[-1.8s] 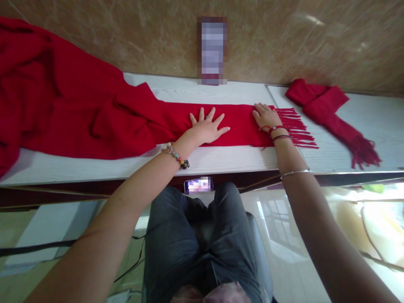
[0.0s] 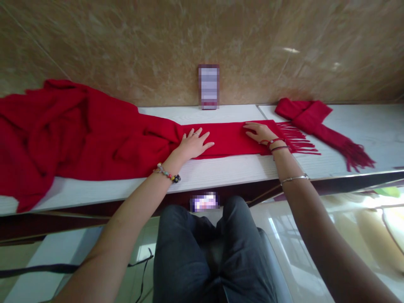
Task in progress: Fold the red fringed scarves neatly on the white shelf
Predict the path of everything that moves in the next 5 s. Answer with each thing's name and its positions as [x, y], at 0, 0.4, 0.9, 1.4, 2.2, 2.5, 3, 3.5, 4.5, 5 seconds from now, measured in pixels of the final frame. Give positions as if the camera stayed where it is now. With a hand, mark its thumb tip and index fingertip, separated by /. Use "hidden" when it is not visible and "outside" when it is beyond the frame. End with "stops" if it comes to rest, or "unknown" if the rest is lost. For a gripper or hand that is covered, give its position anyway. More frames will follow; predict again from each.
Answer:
long red fringed scarf: [197, 138] [197, 138] [196, 136] [194, 141] [191, 146] [192, 146] [193, 142] stops
left hand: [213, 143]/[208, 132] [213, 142]/[213, 135] [212, 158]/[214, 156] [180, 127]/[179, 120] [120, 140]/[127, 127] [150, 142]/[138, 131] [154, 131]/[157, 115] [200, 147]/[209, 144] [211, 160]/[214, 159] [218, 157]/[221, 145]
right hand: [246, 133]/[241, 129] [229, 133]/[224, 132] [224, 133]/[218, 131] [219, 136]/[215, 131] [222, 136]/[216, 132] [222, 136]/[217, 131] [223, 134]/[218, 131] [223, 135]/[218, 132] [226, 136]/[220, 134] [226, 136]/[221, 133]

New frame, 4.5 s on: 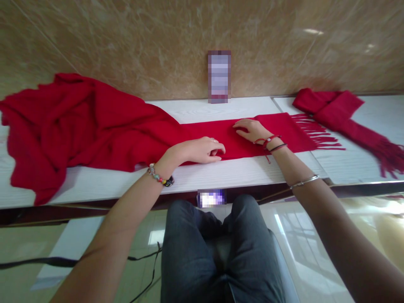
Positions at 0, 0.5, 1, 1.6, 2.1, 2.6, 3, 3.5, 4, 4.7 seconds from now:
left hand: [220, 158]/[223, 157] [227, 155]/[231, 142] [229, 164]/[239, 158] [224, 150]/[226, 136] [225, 151]/[221, 133] [202, 160]/[212, 152] [198, 143]/[209, 145] [194, 155]/[203, 156] [217, 152]/[220, 147] [214, 159]/[216, 139]
right hand: [237, 131]/[230, 129] [237, 132]/[231, 128] [237, 131]/[232, 127] [237, 131]/[232, 127] [231, 146]/[227, 137] [234, 146]/[228, 139] [234, 147]/[228, 140] [235, 148]/[229, 140] [235, 148]/[228, 141] [231, 150]/[225, 139]

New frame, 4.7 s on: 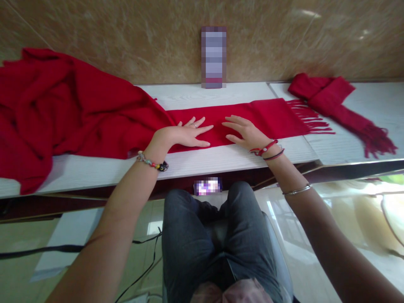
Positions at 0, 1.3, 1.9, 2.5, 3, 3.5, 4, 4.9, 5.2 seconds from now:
left hand: [210, 145]/[211, 125] [208, 146]/[204, 120] [211, 134]/[205, 118] [211, 132]/[207, 118] [195, 122]/[182, 113] [204, 129]/[197, 116] [202, 129]/[188, 115] [209, 130]/[203, 116] unknown
right hand: [227, 136]/[220, 125] [236, 128]/[232, 117] [228, 133]/[223, 121] [224, 130]/[218, 121] [226, 119]/[222, 111] [227, 119]/[224, 110] [228, 117]/[225, 107] [235, 113]/[239, 103] [227, 114]/[230, 102]

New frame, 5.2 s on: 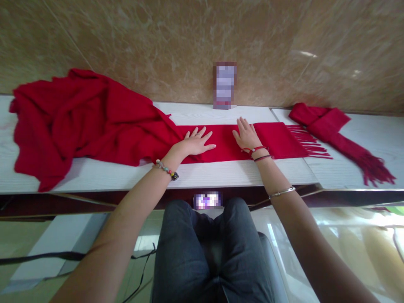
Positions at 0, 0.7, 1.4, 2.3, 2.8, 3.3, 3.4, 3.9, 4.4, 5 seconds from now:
right hand: [234, 133]/[236, 122] [221, 143]/[219, 132] [220, 143]/[217, 135] [224, 142]/[220, 135] [221, 147]/[215, 143] [218, 158]/[210, 154] [218, 156]/[210, 155] [220, 146]/[220, 135] [220, 149]/[220, 135] [222, 152]/[222, 135]

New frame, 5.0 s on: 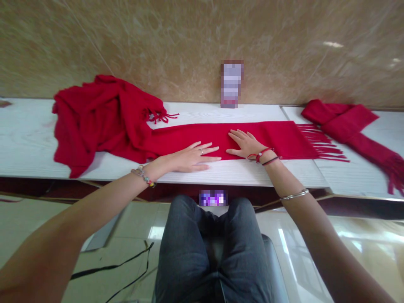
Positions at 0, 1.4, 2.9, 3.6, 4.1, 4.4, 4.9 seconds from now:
left hand: [210, 169]/[221, 161] [195, 148]/[193, 137] [210, 145]/[213, 135] [219, 138]/[214, 127] [199, 132]/[188, 125] [204, 131]/[198, 124] unknown
right hand: [226, 151]/[227, 134] [228, 145]/[227, 134] [225, 148]/[224, 137] [226, 145]/[229, 132] [227, 147]/[228, 133] [217, 136]/[218, 123] [228, 130]/[231, 123]

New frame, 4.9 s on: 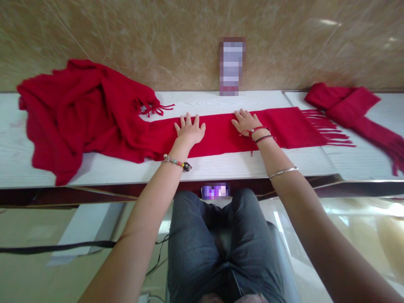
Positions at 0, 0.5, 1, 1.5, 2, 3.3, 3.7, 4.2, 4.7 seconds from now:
right hand: [229, 120]/[232, 113] [219, 124]/[218, 115] [235, 115]/[241, 106] [231, 120]/[233, 113] [220, 125]/[218, 116] [221, 126]/[221, 116] [238, 122]/[241, 111] [273, 126]/[275, 116] [225, 133]/[223, 122]

